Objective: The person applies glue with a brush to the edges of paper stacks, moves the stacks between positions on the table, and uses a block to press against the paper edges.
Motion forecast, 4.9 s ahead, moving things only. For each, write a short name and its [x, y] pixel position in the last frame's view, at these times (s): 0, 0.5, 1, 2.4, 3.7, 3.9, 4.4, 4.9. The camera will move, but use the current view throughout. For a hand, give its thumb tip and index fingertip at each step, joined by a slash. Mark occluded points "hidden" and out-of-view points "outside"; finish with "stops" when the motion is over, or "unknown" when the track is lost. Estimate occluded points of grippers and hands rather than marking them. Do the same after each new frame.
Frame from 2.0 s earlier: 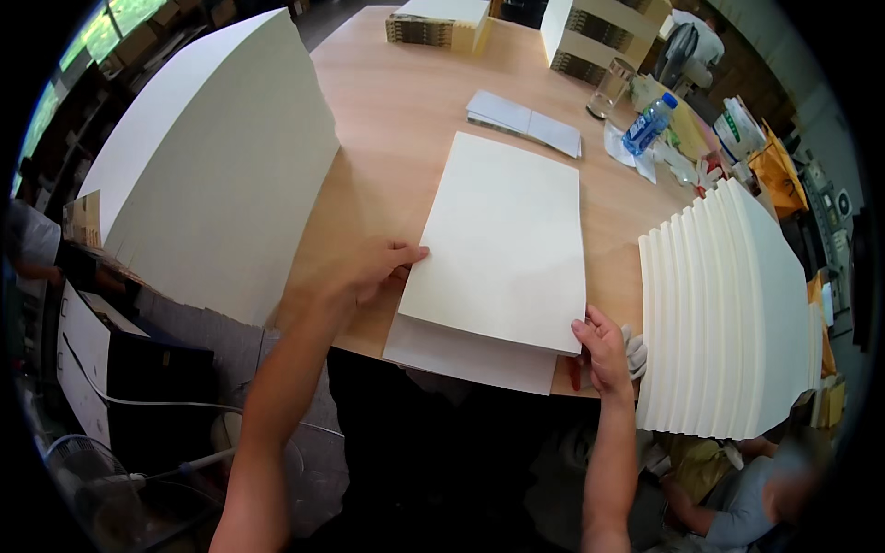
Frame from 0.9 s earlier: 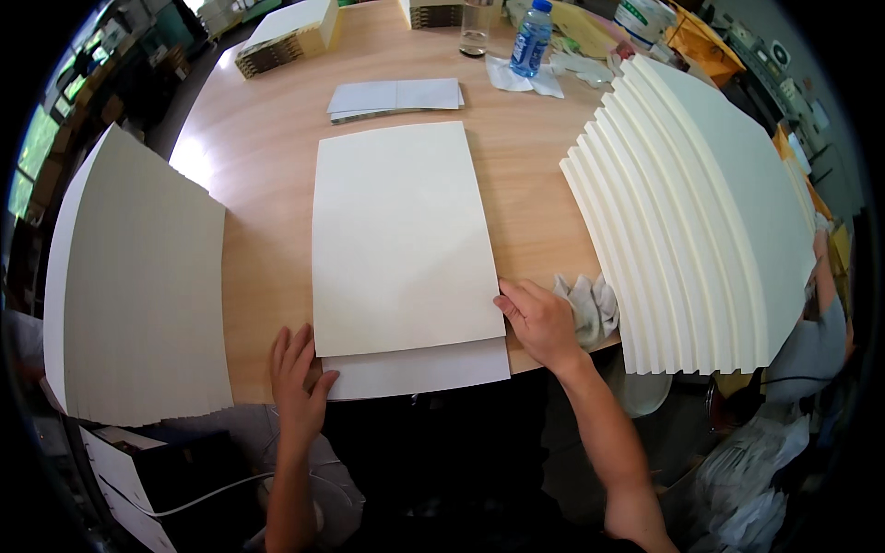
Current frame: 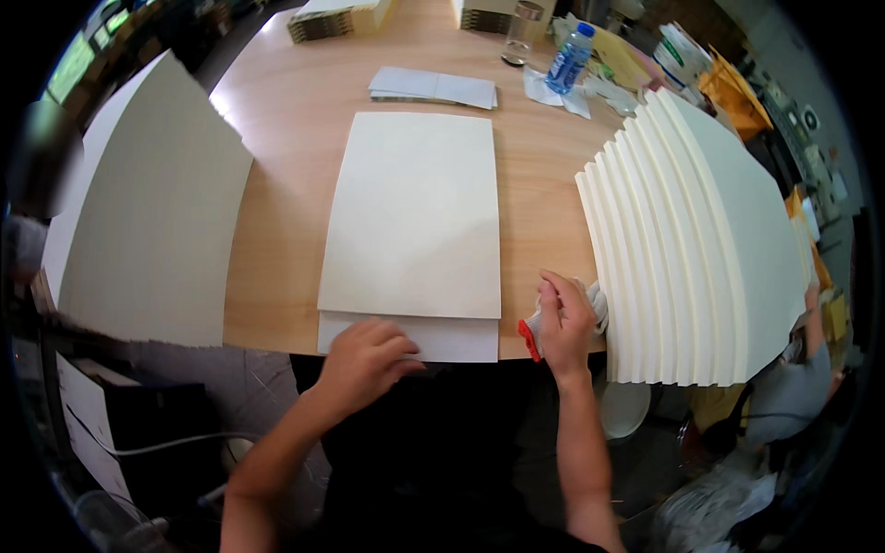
thick white paper block: [418, 210] [418, 210] [418, 210] [418, 210] [418, 210] [431, 192] [413, 177] [224, 88]
printed paper spine strip: [440, 340] [438, 331] [426, 331] [420, 307] [412, 300] [421, 298] [415, 258] [256, 212]
white work glove with red cuff: [592, 310] [553, 290] [561, 291] [556, 286] [543, 291] [582, 297] [554, 322] [554, 322]
left hand: [410, 369]/[406, 346] [426, 355]/[426, 345] [354, 334]/[357, 297] [393, 290]/[475, 296] [373, 285]/[469, 259] [379, 288]/[439, 258] [368, 247]/[373, 236] [113, 190]/[120, 172]
right hand: [544, 287]/[542, 277] [553, 332]/[549, 312] [483, 343]/[482, 301] [553, 308]/[556, 299] [524, 327]/[530, 318] [561, 313]/[562, 296] [563, 254]/[552, 257] [327, 107]/[297, 108]

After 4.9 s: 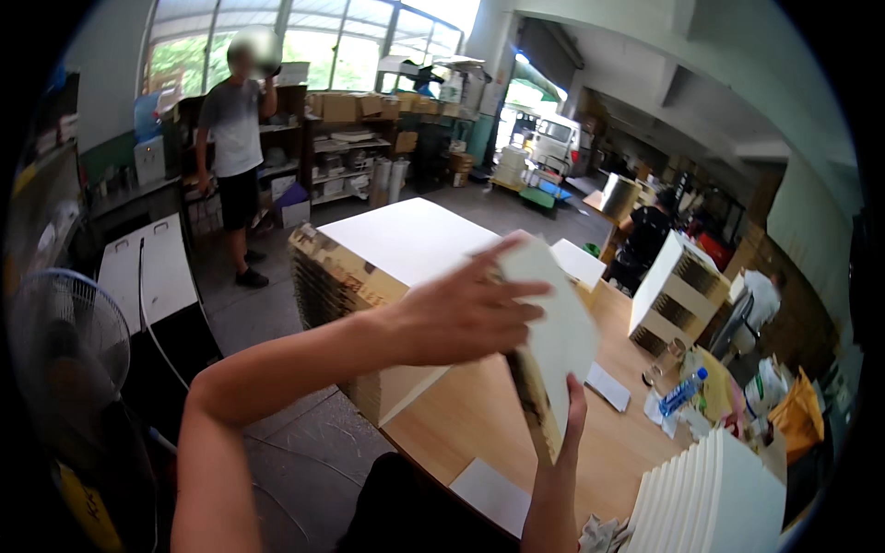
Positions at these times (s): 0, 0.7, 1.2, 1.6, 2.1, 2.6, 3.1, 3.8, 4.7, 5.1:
thick white paper block: [556, 332] [384, 239] [419, 240] [399, 243] [444, 248] stops
thick white paper block: [750, 505] [750, 505] [750, 505] [750, 505] [750, 505] [750, 505] [740, 532] [741, 529] [667, 466] [556, 451]
printed paper spine strip: [530, 401] [323, 261] [366, 270] [350, 268] [348, 262] [348, 262] [348, 262] [348, 262] [348, 262] hidden
white work glove with red cuff: [602, 535] [602, 535] [602, 535] [602, 535] [602, 535] [609, 536] outside [633, 547] [609, 534] [609, 534]
left hand: [505, 332]/[519, 333] [308, 260]/[314, 225] [297, 211]/[327, 224] [288, 211]/[319, 227] [248, 227]/[256, 212] [669, 470]/[699, 454] [687, 551]/[717, 551] [702, 538]/[718, 540] [657, 405]/[672, 395] [506, 434]/[502, 446]
right hand: [569, 370]/[551, 355] [471, 252]/[462, 276] [537, 229]/[523, 232] [520, 233]/[497, 232] [540, 307]/[522, 308] [571, 538]/[574, 538] outside outside outside/[667, 533] [580, 512]/[575, 501]

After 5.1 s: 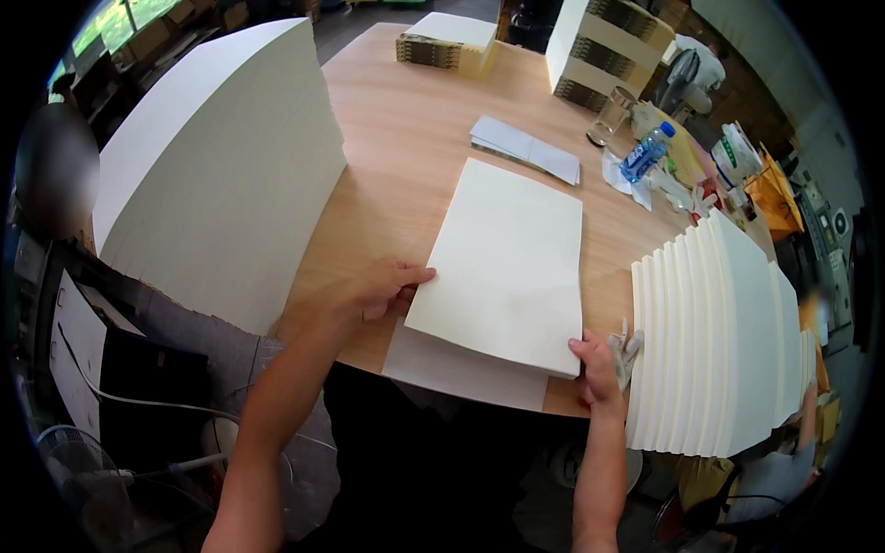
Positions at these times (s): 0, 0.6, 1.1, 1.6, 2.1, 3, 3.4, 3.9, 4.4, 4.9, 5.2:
thick white paper block: [509, 265] [494, 260] [501, 265] [501, 266] [499, 267] [497, 252] stops
printed paper spine strip: [463, 373] [463, 373] [459, 379] [456, 381] [456, 380] [476, 374] [486, 377] [475, 378] [485, 349] [489, 354] [477, 348]
left hand: [433, 267]/[438, 282] [417, 277]/[419, 283] [385, 356]/[389, 321] [378, 357]/[382, 318] [375, 356]/[381, 317] [428, 377]/[433, 355] [469, 401]/[474, 385] [405, 362]/[431, 329] [447, 330]/[424, 322] [491, 334]/[526, 342] [459, 331]/[528, 347]
right hand: [571, 340]/[560, 322] [553, 340]/[549, 326] [554, 340]/[555, 331] [551, 338]/[554, 328] [547, 341]/[551, 330] [574, 344]/[569, 335] [569, 404]/[563, 394] [520, 397]/[541, 357] [529, 347]/[547, 352] [579, 337]/[583, 330] [601, 373]/[605, 364]

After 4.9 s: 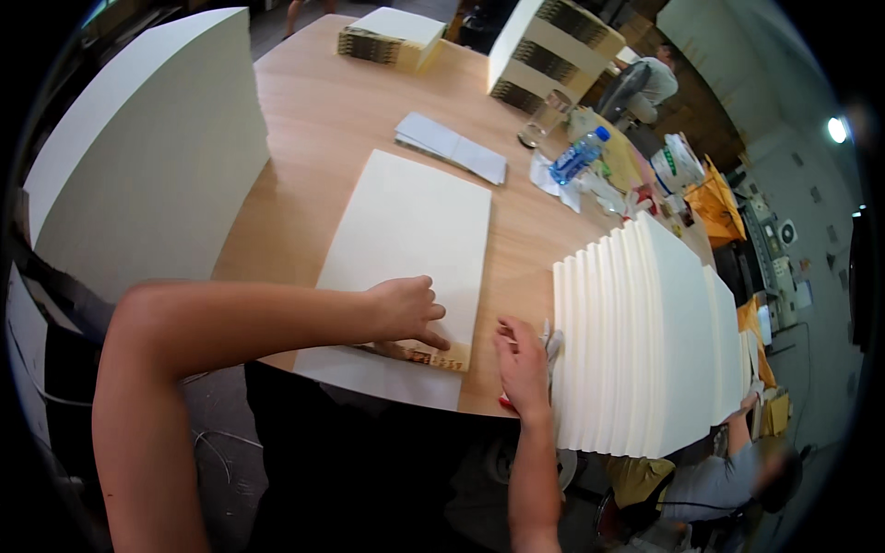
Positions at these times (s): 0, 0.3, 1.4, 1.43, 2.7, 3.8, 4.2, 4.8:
thick white paper block: [412, 242] [412, 242] [412, 242] [412, 242] [427, 206] [126, 64] stops
thick white paper block: [684, 325] [684, 325] [684, 325] [684, 325] [684, 325] [684, 325] [684, 325] [686, 344]
printed paper spine strip: [404, 354] [392, 347] [399, 351] [398, 348] [419, 252] hidden hidden hidden
white work glove with red cuff: [552, 353] [526, 363] [363, 341] [366, 342] [527, 383] [527, 383] [515, 353] [570, 383]
left hand: [404, 334]/[440, 342] [372, 330]/[443, 348] [391, 330]/[452, 349] [387, 329]/[451, 347] [359, 145]/[364, 141] unknown
right hand: [495, 338]/[500, 331] [522, 374]/[526, 365] [315, 367]/[312, 342] [304, 360]/[300, 337] [457, 228]/[427, 220] [252, 84]/[257, 98] [495, 362]/[503, 357] [577, 433]/[611, 421]

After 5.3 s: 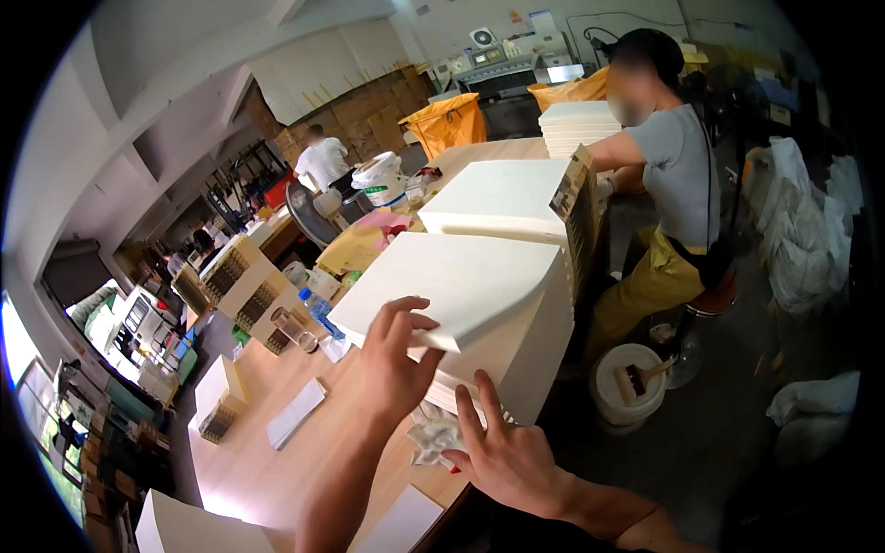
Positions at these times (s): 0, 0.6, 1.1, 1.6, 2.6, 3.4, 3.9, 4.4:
thick white paper block: [445, 285] [356, 389] [353, 474] [351, 482] [348, 484] [347, 486] [340, 482] [340, 482]
printed paper spine strip: [401, 523] [401, 523] [401, 523] [401, 523] [404, 542] [402, 542] [416, 529] [422, 531]
left hand: [440, 347]/[430, 323] [255, 438]/[264, 421] [321, 521]/[337, 520] [333, 532]/[344, 531] outside outside outside/[408, 546] outside/[406, 549]
right hand: [451, 454]/[469, 394] [487, 397]/[442, 411] [408, 454]/[398, 450] [404, 466]/[405, 458] [411, 476]/[409, 468] [417, 484]/[433, 477] [421, 469]/[433, 470] [460, 503]/[438, 482]

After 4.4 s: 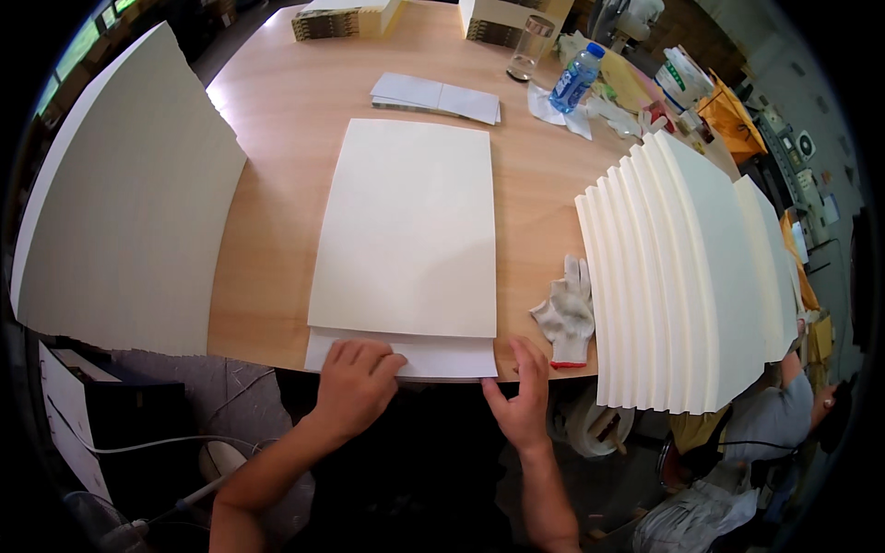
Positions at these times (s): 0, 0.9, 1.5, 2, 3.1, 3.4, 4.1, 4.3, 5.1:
thick white paper block: [409, 225] [409, 225] [409, 225] [409, 225] [409, 225] [409, 225] [407, 209] [431, 182] [61, 167]
printed paper spine strip: [422, 357] [403, 357] [419, 322] [420, 323] [416, 329] [445, 324] [425, 304] [447, 253] [62, 236]
white work glove with red cuff: [566, 315] [566, 315] [566, 315] [566, 315] [473, 318] [399, 324] [547, 337] [547, 337] hidden
left hand: [384, 375]/[395, 367] [318, 356]/[320, 347] [373, 312]/[348, 305] [398, 303]/[452, 297] [404, 305]/[468, 317] [428, 290]/[478, 294] [390, 312]/[407, 291] [399, 236]/[399, 225] unknown
right hand: [491, 378]/[509, 343] [489, 378]/[489, 360] [464, 316]/[484, 316] [504, 293]/[510, 274] [467, 351]/[463, 339] [341, 364]/[342, 334] [567, 297]/[571, 284] [573, 260]/[563, 257] [93, 90]/[106, 103]

